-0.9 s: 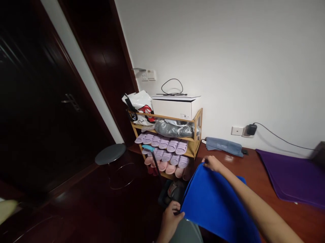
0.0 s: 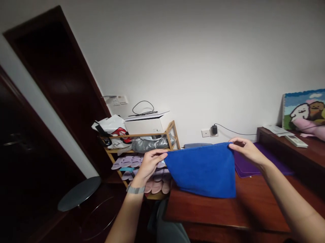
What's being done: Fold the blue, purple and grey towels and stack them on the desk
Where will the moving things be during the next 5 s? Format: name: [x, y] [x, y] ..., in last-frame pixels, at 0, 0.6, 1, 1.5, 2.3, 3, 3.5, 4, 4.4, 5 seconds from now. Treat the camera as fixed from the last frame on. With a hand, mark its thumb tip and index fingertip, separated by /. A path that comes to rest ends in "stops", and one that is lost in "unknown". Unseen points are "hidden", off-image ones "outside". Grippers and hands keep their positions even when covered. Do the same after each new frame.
bright blue towel: [204, 170] [208, 177] [206, 178] [205, 180] [211, 184] stops
left hand: [168, 154]/[167, 152] [173, 156]/[172, 154] [188, 155]/[189, 154] [201, 190]/[198, 181] [201, 194]/[199, 184] [226, 175]/[226, 170] [194, 173]/[193, 167] [200, 171]/[200, 164] [213, 174]/[211, 168] [197, 171]/[195, 166]
right hand: [229, 146]/[228, 145] [248, 153]/[250, 152] [216, 152]/[217, 151] [214, 186]/[215, 177] [224, 177]/[225, 170] [226, 176]/[226, 169] [226, 176]/[227, 169] [225, 173]/[225, 167] stops

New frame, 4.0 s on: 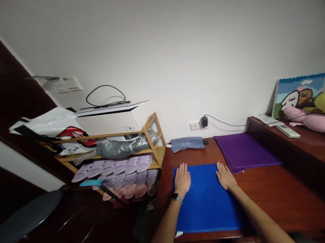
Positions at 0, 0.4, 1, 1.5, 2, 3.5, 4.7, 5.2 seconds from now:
left hand: [190, 172]/[189, 163] [204, 175]/[201, 167] [186, 174]/[184, 166] [198, 176]/[196, 168] [185, 180]/[182, 171] [189, 204]/[187, 191] [195, 171]/[191, 164] [180, 173]/[177, 166]
right hand: [216, 171]/[217, 163] [217, 172]/[217, 164] [216, 171]/[217, 163] [216, 172]/[217, 164] [218, 177]/[218, 168] [225, 198]/[225, 186] [214, 169]/[215, 161] [214, 171]/[215, 163]

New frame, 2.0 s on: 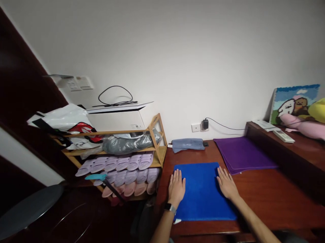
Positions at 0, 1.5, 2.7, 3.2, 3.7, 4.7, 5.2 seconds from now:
left hand: [185, 178]/[183, 170] [189, 200]/[187, 188] [194, 170]/[192, 164] [180, 171]/[177, 165] [207, 173]/[205, 166] [206, 179]/[205, 169] [178, 188]/[176, 178]
right hand: [217, 176]/[217, 168] [223, 197]/[224, 185] [213, 169]/[214, 162] [213, 171]/[214, 164] [213, 171]/[214, 164] [216, 180]/[216, 172] [216, 180]/[217, 172]

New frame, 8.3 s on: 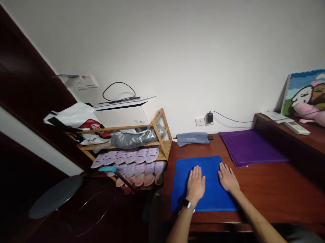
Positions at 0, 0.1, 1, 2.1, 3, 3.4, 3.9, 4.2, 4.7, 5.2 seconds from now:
bright blue towel: [204, 184] [204, 184] [204, 184] [204, 184] [217, 200] [255, 196] [255, 120] [247, 143] [247, 147] [247, 147]
left hand: [203, 177]/[201, 167] [213, 174]/[210, 165] [187, 169]/[184, 161] [178, 189]/[182, 187] [175, 215]/[182, 218] [213, 155]/[212, 154] [229, 124]/[232, 123] [236, 152]/[238, 152] [227, 161]/[228, 159] [181, 163]/[183, 160]
right hand: [219, 172]/[220, 164] [219, 172]/[220, 164] [216, 162]/[217, 156] [226, 183]/[222, 180] [280, 219]/[262, 209] [293, 152]/[286, 151] [288, 111]/[284, 110] [280, 149]/[276, 151] [271, 160]/[266, 154] [222, 151]/[220, 148]

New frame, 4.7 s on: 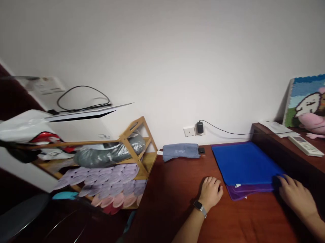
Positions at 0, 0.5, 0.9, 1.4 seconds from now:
grey-blue towel: [181, 151] [181, 151] [178, 154] [175, 221]
left hand: [220, 187]/[220, 186] [162, 188]/[166, 184] [162, 189]/[166, 184] outside/[193, 235]
right hand: [275, 188]/[268, 178] [214, 172]/[211, 167] [192, 160]/[194, 157] [192, 242]/[193, 229]

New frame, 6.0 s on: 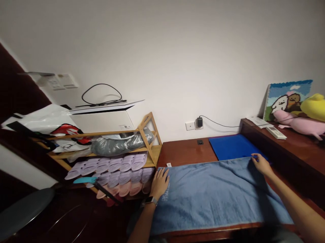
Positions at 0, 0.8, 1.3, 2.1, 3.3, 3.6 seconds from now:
grey-blue towel: [216, 194] [210, 201] [212, 202] stops
right hand: [253, 157]/[252, 155] [246, 178]/[247, 170] [253, 163]/[252, 162] [234, 168]/[232, 161] [234, 173]/[231, 165] [241, 174]/[239, 165]

